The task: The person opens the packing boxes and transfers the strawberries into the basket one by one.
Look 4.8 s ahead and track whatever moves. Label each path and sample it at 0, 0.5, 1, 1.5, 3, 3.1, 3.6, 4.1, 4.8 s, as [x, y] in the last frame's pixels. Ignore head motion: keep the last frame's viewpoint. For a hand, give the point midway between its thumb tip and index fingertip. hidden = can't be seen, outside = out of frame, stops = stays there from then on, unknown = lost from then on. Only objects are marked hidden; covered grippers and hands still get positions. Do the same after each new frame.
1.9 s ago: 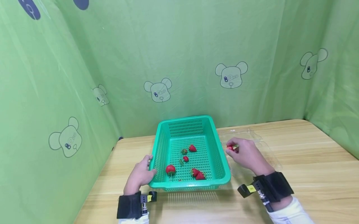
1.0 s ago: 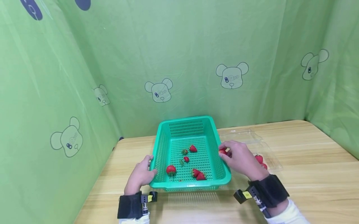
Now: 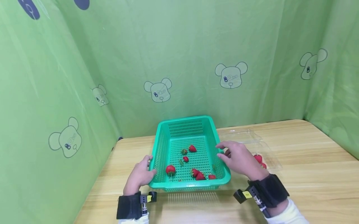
red strawberry: hidden hidden hidden [245, 159] [244, 155] [244, 155] [243, 152] [243, 150] [241, 148]
right hand: [225, 151] [240, 146] [252, 153] [251, 160] [249, 158] [249, 157] [247, 154] [246, 151] [245, 149]

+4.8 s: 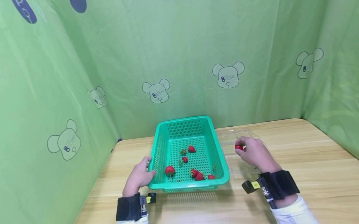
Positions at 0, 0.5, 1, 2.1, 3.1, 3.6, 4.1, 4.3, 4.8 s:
red strawberry: [239, 147] [237, 147] [234, 147] [228, 149] [209, 170] stops
right hand: [243, 148] [241, 148] [238, 148] [233, 150] [224, 152] [233, 147] [248, 148] [251, 148] [255, 151]

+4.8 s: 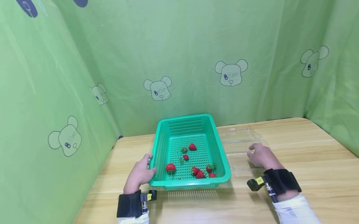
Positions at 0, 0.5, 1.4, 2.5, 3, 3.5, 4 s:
right hand: [256, 150] [255, 157] [253, 160] [250, 154] [249, 152] [247, 150] [245, 147]

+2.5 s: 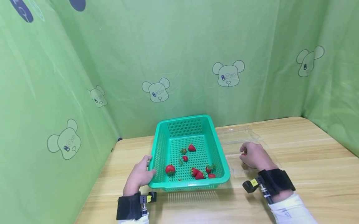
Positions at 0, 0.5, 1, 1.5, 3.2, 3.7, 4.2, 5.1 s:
red strawberry: [243, 154] [243, 152] [242, 152] [240, 152] [224, 153] [217, 154] [208, 174] [208, 174]
right hand: [249, 154] [247, 152] [246, 150] [244, 147] [232, 148] [226, 151] [233, 149] [251, 154]

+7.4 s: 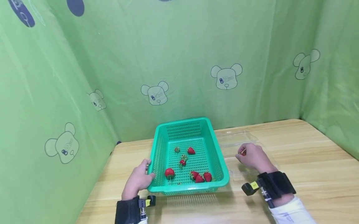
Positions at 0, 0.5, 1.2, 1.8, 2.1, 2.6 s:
red strawberry: [242, 154] [241, 153] [239, 153] [232, 152] [227, 153] [221, 154]
right hand: [245, 155] [244, 153] [243, 150] [237, 149] [232, 150] [226, 150]

